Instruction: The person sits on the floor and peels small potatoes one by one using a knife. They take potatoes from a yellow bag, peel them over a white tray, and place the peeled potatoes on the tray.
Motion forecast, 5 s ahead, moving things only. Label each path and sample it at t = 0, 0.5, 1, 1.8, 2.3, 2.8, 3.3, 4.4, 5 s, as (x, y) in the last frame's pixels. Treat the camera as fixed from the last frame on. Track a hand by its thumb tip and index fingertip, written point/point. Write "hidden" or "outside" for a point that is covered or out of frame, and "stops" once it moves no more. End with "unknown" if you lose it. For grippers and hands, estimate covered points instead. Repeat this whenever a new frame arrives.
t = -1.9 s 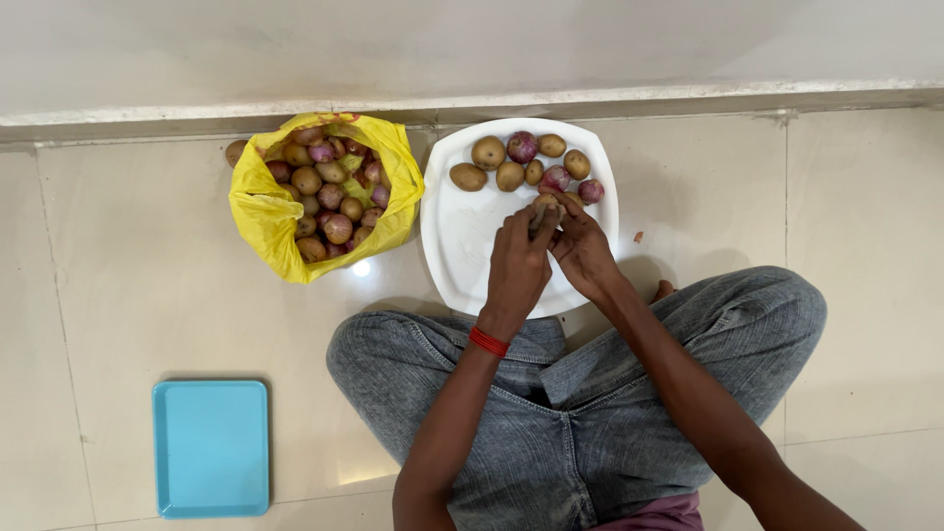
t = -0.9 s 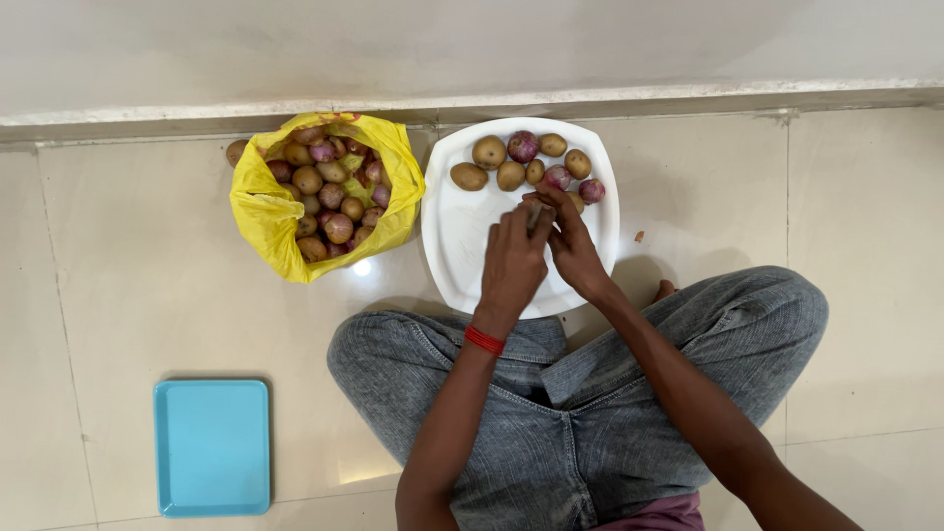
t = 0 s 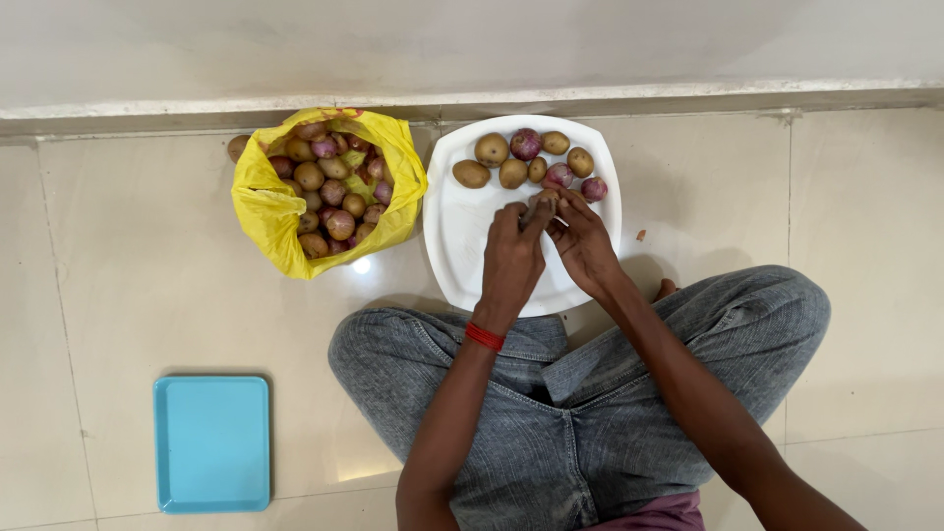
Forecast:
left hand: (537, 230)/(548, 202) (540, 234)/(555, 202) (536, 236)/(549, 204) (522, 231)/(534, 195) (516, 220)/(521, 190) (526, 229)/(532, 197) (517, 212)/(525, 192) (507, 213)/(516, 187) (516, 224)/(527, 193)
right hand: (564, 202)/(548, 184) (555, 210)/(539, 192) (538, 223)/(541, 186) (550, 213)/(545, 178) (555, 209)/(542, 188) (550, 213)/(542, 191) (536, 224)/(542, 180) (537, 221)/(533, 195) (544, 214)/(537, 192)

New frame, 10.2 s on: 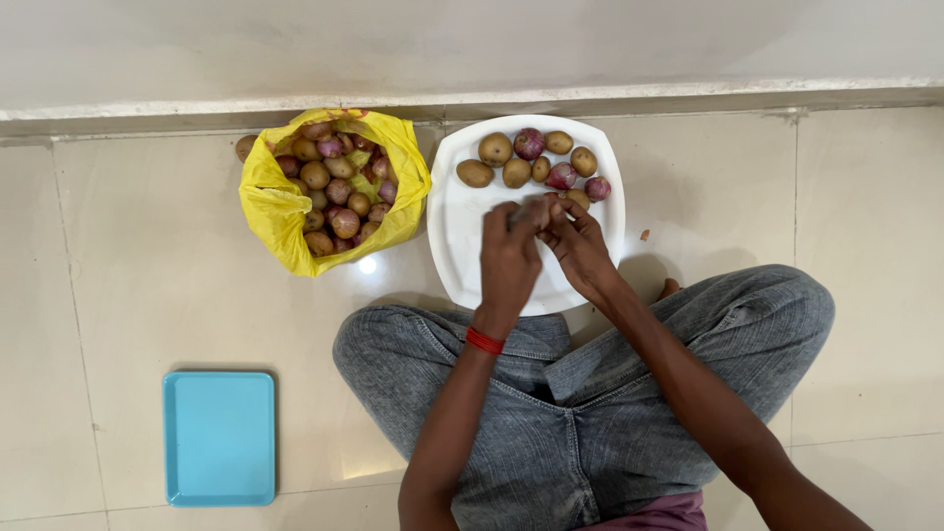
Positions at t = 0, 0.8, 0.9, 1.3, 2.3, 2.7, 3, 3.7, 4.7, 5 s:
small knife: (524, 212) (528, 211) (525, 214) (499, 233) (480, 232) (471, 229) (453, 224) (461, 220) hidden hidden
left hand: (526, 232)/(536, 204) (520, 216)/(523, 197) (519, 219)/(521, 202) (494, 231)/(496, 220) (502, 220)/(500, 221) (490, 220)/(489, 219) (471, 213)/(470, 213) (471, 208)/(474, 208) (472, 214)/(472, 198) (476, 218)/(475, 206)
right hand: (557, 210)/(543, 202) (558, 211)/(538, 198) (560, 208)/(542, 193) (535, 214)/(527, 199) (507, 224)/(502, 214) (497, 225)/(487, 212) (485, 216)/(468, 205) (481, 215)/(464, 202) (338, 161)/(295, 145) (325, 152)/(287, 133)

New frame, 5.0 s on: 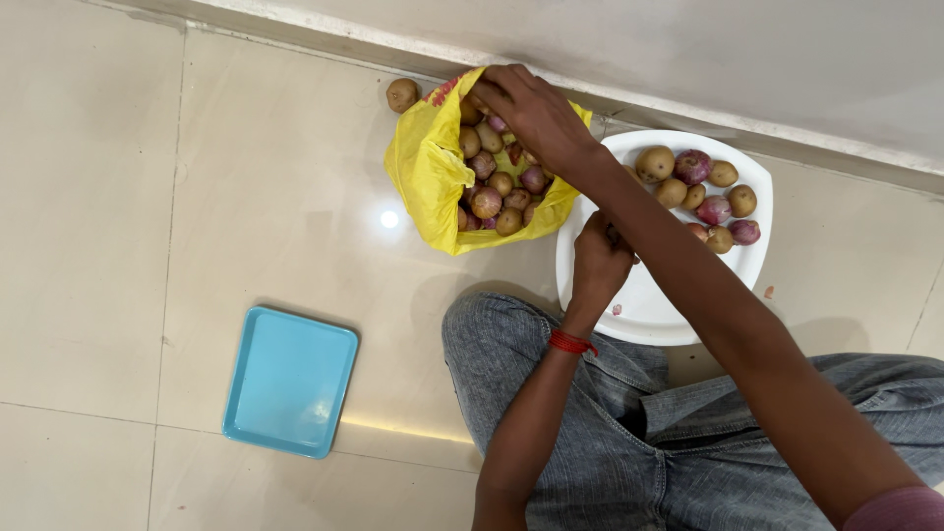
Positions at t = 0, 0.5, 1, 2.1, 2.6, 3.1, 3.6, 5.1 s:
small knife: hidden hidden (598, 224) (710, 250) (695, 248) (706, 250) stops
pale brown potato: hidden (507, 101) (616, 189) (668, 238) (661, 236) (666, 236) stops
left hand: (630, 234)/(630, 221) (634, 232)/(627, 219) (608, 221)/(605, 205) (716, 253)/(719, 237) (686, 246)/(699, 230) (698, 261)/(716, 243) (713, 268)/(727, 252) (705, 260)/(720, 247)
right hand: (506, 123)/(479, 92) (522, 127)/(508, 90) (663, 212)/(650, 172) (724, 243)/(707, 230) (714, 244)/(694, 232) (718, 244)/(707, 235) (728, 242)/(718, 230) (719, 249)/(702, 228)

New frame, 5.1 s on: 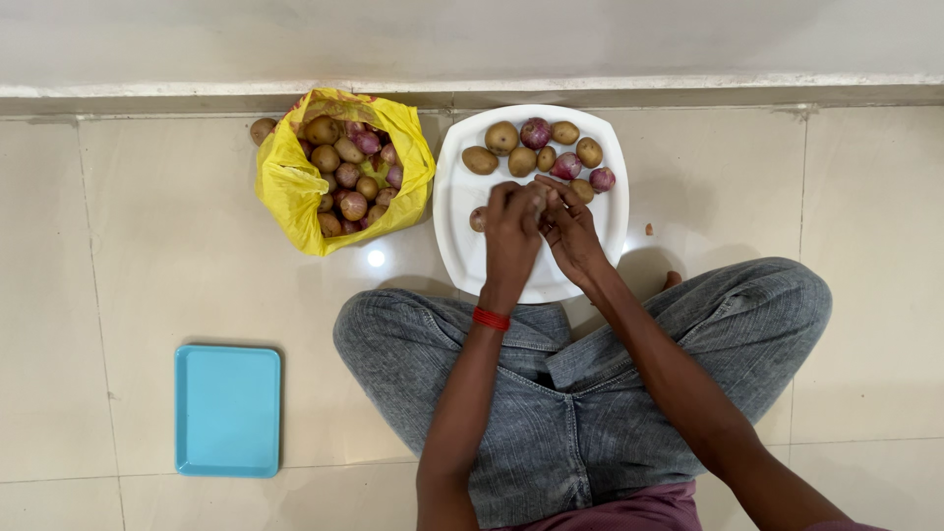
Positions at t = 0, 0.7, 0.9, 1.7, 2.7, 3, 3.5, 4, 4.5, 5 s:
left hand: (529, 205)/(537, 191) (527, 207)/(533, 190) (531, 205)/(533, 190) (537, 214)/(544, 196) (547, 222)/(558, 199) (517, 198)/(522, 181) (515, 187)/(517, 176) (539, 216)/(549, 189) (544, 233)/(561, 195) (538, 228)/(556, 198)

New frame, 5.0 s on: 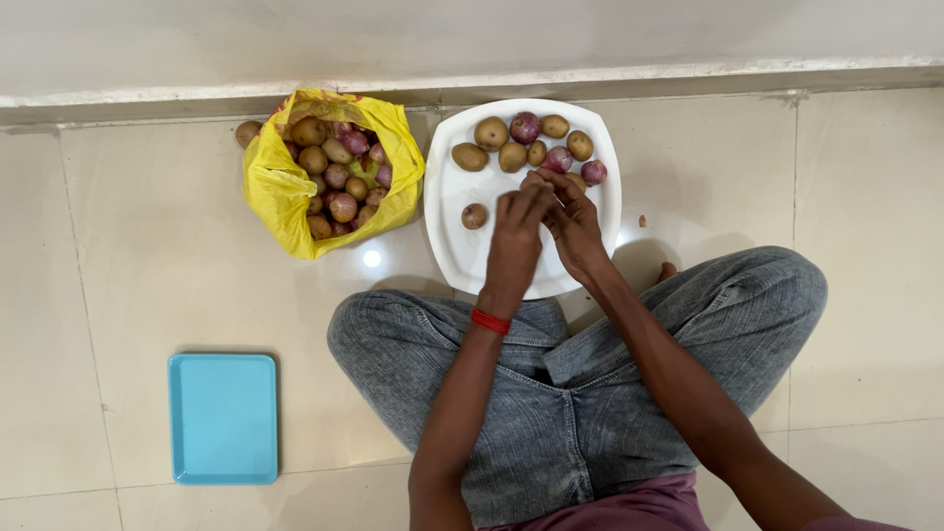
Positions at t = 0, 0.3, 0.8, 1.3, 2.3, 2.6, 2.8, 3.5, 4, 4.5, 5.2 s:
left hand: (533, 224)/(550, 193) (527, 216)/(540, 184) (526, 196)/(529, 176) (524, 201)/(532, 176) (532, 227)/(552, 196) (519, 193)/(524, 173) (522, 195)/(523, 179) (537, 221)/(551, 193) (520, 215)/(531, 182) (527, 206)/(537, 178) (526, 200)/(537, 178)
right hand: (546, 198)/(541, 174) (542, 200)/(537, 176) (563, 188)/(546, 171) (561, 188)/(541, 177) (543, 205)/(539, 175) (537, 208)/(537, 177) (558, 192)/(546, 174) (546, 205)/(545, 174) (534, 219)/(533, 185) (553, 197)/(538, 183) (550, 198)/(545, 173)

